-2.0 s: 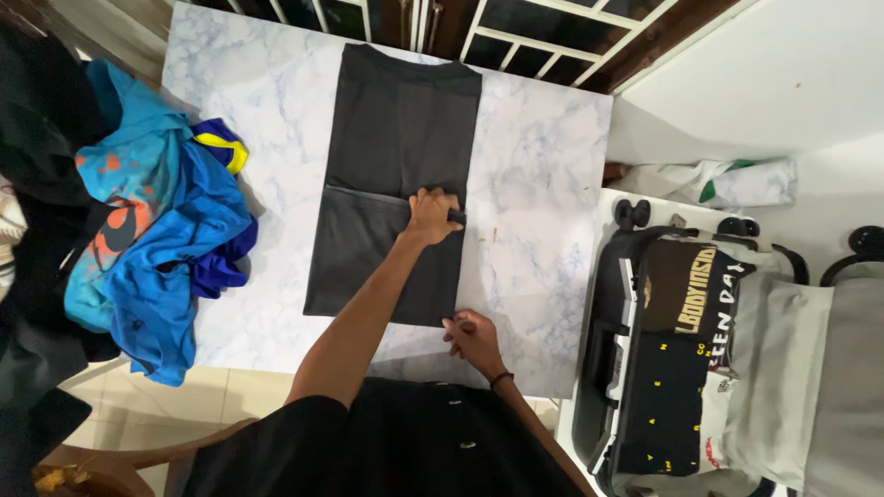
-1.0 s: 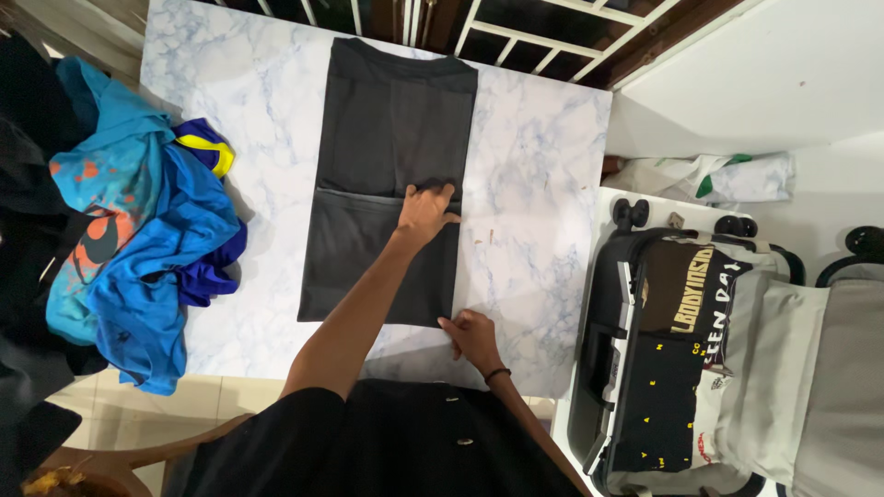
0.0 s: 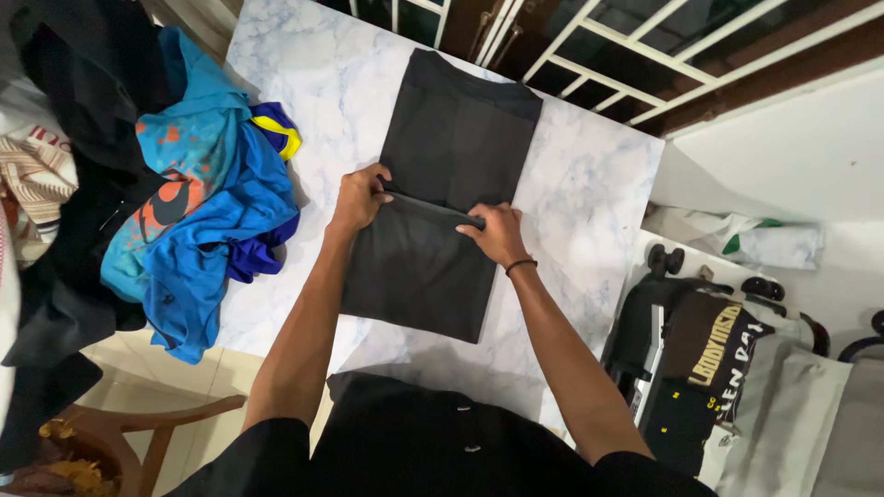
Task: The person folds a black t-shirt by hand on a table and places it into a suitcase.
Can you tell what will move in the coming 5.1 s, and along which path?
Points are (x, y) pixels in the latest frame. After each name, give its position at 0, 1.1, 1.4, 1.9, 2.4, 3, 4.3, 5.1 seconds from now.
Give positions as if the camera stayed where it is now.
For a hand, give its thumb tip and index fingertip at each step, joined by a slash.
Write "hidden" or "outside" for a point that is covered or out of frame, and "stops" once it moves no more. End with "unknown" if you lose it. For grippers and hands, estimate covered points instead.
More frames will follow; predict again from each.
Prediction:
left hand: (389, 200)/(386, 180) (403, 214)/(403, 206) (440, 249)/(440, 219) (434, 248)/(432, 215) (407, 234)/(393, 195) (419, 290)/(420, 256) (384, 307)/(389, 276) (399, 222)/(383, 186)
right hand: (458, 231)/(469, 217) (495, 239)/(503, 226) (457, 268)/(472, 245) (459, 261)/(479, 234) (454, 248)/(485, 222) (414, 287)/(431, 258) (452, 317)/(473, 289) (457, 237)/(478, 211)

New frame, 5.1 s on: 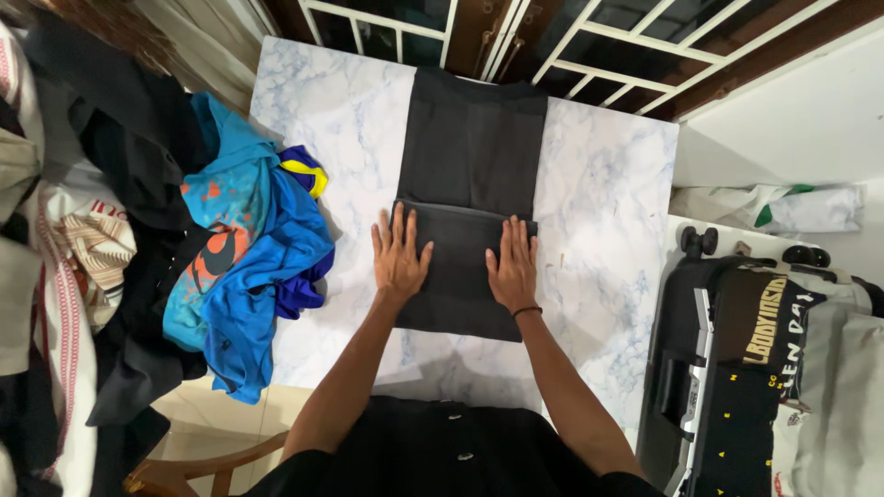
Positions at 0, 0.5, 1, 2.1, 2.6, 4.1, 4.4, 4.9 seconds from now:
black Dream Theater t-shirt: (467, 206) (464, 204) (468, 207) (467, 224) (486, 259) stops
left hand: (431, 244)/(413, 211) (452, 286)/(442, 255) (405, 304)/(398, 272) (388, 326)/(380, 319) (411, 363)/(419, 352) (425, 212)/(421, 208) (423, 207)/(419, 200) (434, 208)/(421, 190)
right hand: (489, 251)/(506, 223) (457, 290)/(467, 262) (498, 316)/(507, 291) (518, 339)/(542, 320) (555, 365)/(554, 357) (562, 240)/(566, 236) (554, 229)/(560, 225) (556, 226)/(572, 221)

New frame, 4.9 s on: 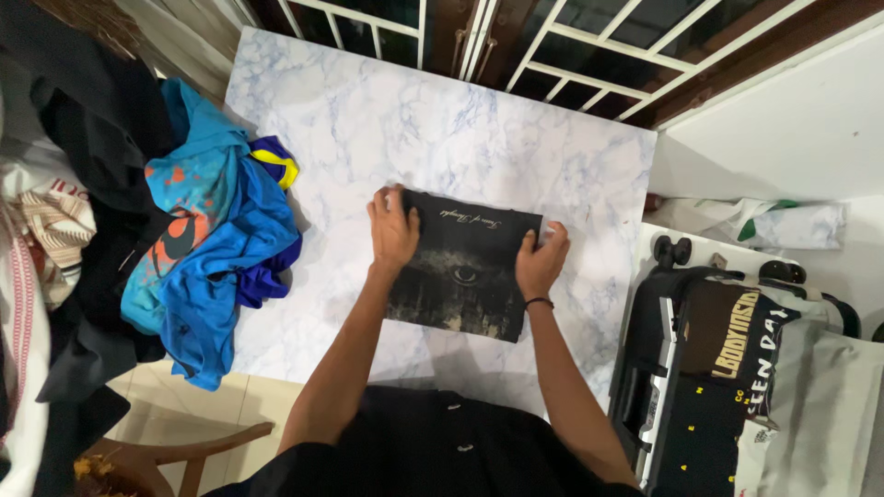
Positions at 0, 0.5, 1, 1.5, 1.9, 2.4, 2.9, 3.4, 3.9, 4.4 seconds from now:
left hand: (412, 207)/(399, 188) (447, 235)/(446, 203) (442, 227)/(415, 182) (458, 296)/(458, 263) (454, 298)/(456, 266) (423, 304)/(423, 274) (455, 317)/(452, 283) (456, 321)/(447, 283) (430, 314)/(415, 281) (413, 318)/(411, 298)
right hand: (533, 230)/(550, 224) (469, 240)/(484, 212) (508, 239)/(540, 217) (458, 287)/(465, 260) (459, 292)/(468, 265) (479, 317)/(493, 286) (452, 307)/(459, 280) (463, 309)/(474, 282) (485, 323)/(501, 294) (500, 324)/(527, 299)

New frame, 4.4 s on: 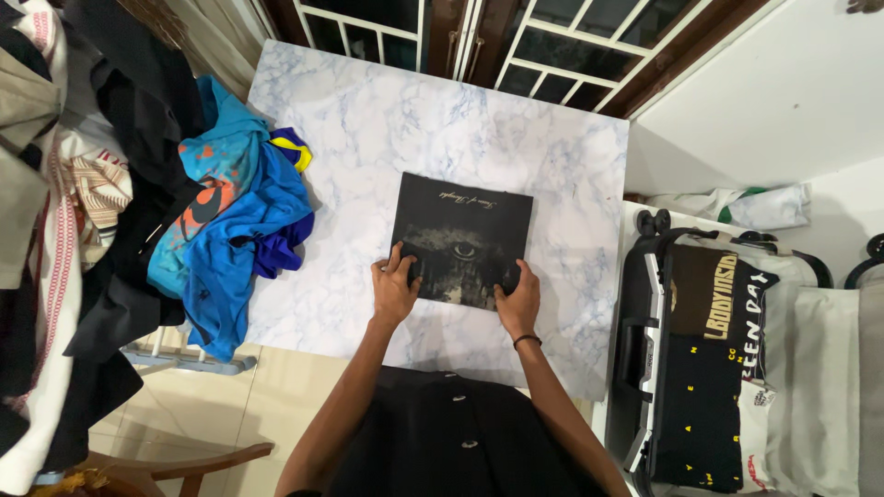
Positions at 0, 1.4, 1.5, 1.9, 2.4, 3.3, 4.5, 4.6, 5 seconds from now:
black Dream Theater t-shirt: (460, 242) (513, 275) (541, 269) (476, 275) (469, 274) stops
left hand: (416, 281)/(414, 260) (540, 287)/(522, 231) (544, 287)/(528, 229) (443, 265)/(427, 237) (416, 254)/(409, 242) (422, 220)/(415, 212) (413, 267)/(403, 268) (413, 280)/(400, 281) (403, 287)/(393, 292)
right hand: (498, 286)/(521, 260) (524, 282)/(530, 248) (526, 284)/(537, 244) (450, 298)/(451, 266) (538, 270)/(547, 258) (535, 232)/(541, 231) (528, 292)/(535, 297) (523, 300)/(533, 307) (522, 304)/(528, 314)

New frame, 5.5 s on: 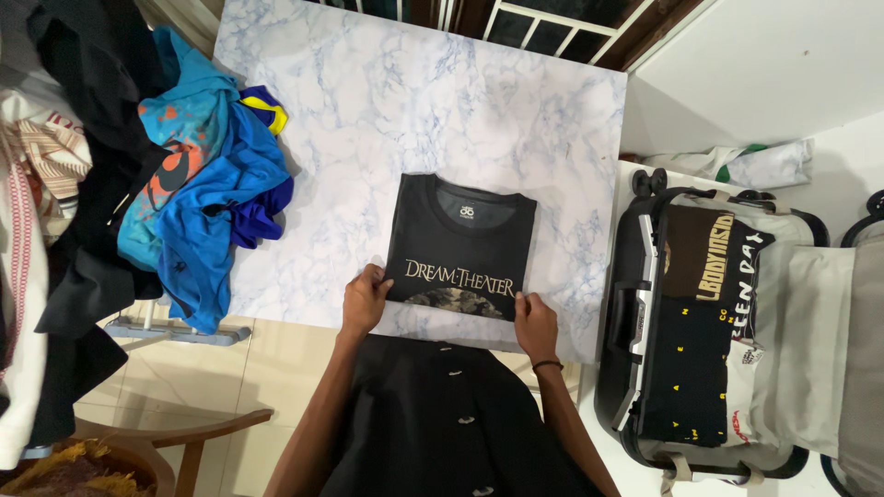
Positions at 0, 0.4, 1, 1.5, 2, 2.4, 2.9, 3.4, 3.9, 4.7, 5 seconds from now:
black Dream Theater t-shirt: (460, 247) (458, 245) (460, 244) (456, 244) (437, 247) (440, 257) stops
left hand: (390, 281)/(380, 274) (450, 304)/(448, 290) (420, 298)/(417, 281) (406, 278)/(415, 265) (410, 250)/(393, 221) (409, 254)/(407, 224) (405, 225)/(399, 199) (414, 205)/(410, 197) (410, 201)/(406, 195) (396, 193)/(389, 192) (394, 191)/(388, 192)
right hand: (517, 295)/(522, 305) (472, 290)/(478, 284) (498, 289)/(506, 287) (505, 272)/(515, 259) (490, 276)/(491, 269) (499, 286)/(518, 262) (496, 244)/(499, 230) (429, 208)/(427, 194) (423, 198)/(430, 200) (491, 198)/(502, 210) (492, 197)/(502, 207)

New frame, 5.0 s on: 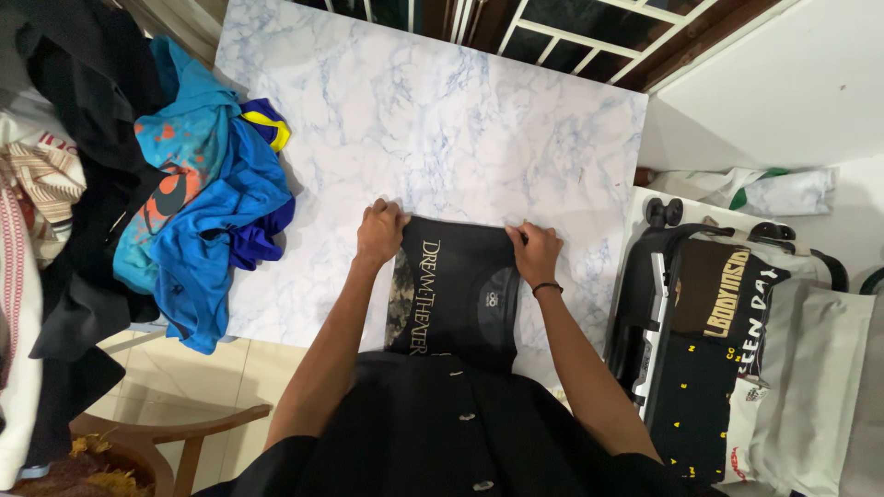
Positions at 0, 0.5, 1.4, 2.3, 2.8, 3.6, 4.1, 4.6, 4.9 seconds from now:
black Dream Theater t-shirt: (453, 291) (453, 292) (456, 287) (439, 295) (439, 296) (441, 295) (441, 300) (437, 294) (429, 272)
left hand: (406, 218)/(399, 217) (401, 216)/(397, 218) (421, 294)/(423, 246) (424, 259)/(427, 225) (423, 257)/(437, 224) (415, 239)/(410, 229) (405, 253)/(386, 218) (429, 312)/(436, 259) (414, 275)/(437, 236)
right hand: (508, 229)/(517, 238) (516, 228)/(523, 233) (514, 252)/(521, 245) (496, 278)/(502, 268) (449, 242)/(449, 229) (485, 252)/(491, 251) (498, 247)/(505, 240) stops

